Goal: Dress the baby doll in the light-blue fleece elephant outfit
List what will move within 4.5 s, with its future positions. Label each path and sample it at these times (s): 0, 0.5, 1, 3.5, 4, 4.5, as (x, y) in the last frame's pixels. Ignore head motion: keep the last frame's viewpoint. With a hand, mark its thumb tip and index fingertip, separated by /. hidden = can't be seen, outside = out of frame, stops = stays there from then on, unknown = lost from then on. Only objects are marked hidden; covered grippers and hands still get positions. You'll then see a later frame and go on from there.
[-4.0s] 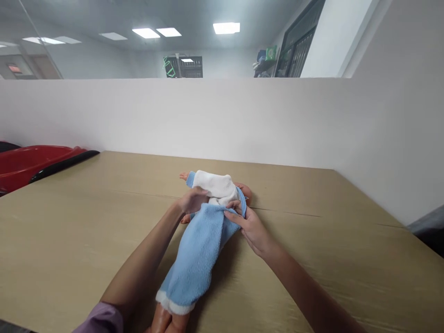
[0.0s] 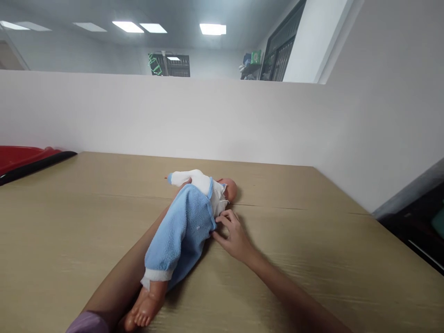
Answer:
baby doll in light-blue elephant outfit: (192, 215) (191, 215) (198, 214) (239, 264) (233, 258) (237, 276)
right hand: (215, 232)/(215, 226) (207, 241)/(212, 241) (224, 208)/(226, 197) (271, 239)/(263, 242) unknown

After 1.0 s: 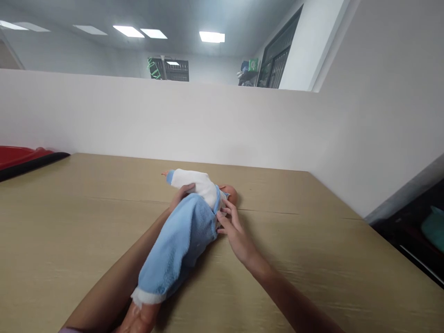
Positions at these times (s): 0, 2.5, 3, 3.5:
baby doll in light-blue elephant outfit: (194, 219) (234, 270) (228, 265) (232, 283)
left hand: (199, 183)/(208, 191) (204, 249)/(202, 255) (194, 226)/(195, 224) (204, 245)/(203, 255)
right hand: (220, 213)/(222, 202) (267, 244)/(259, 248) unknown

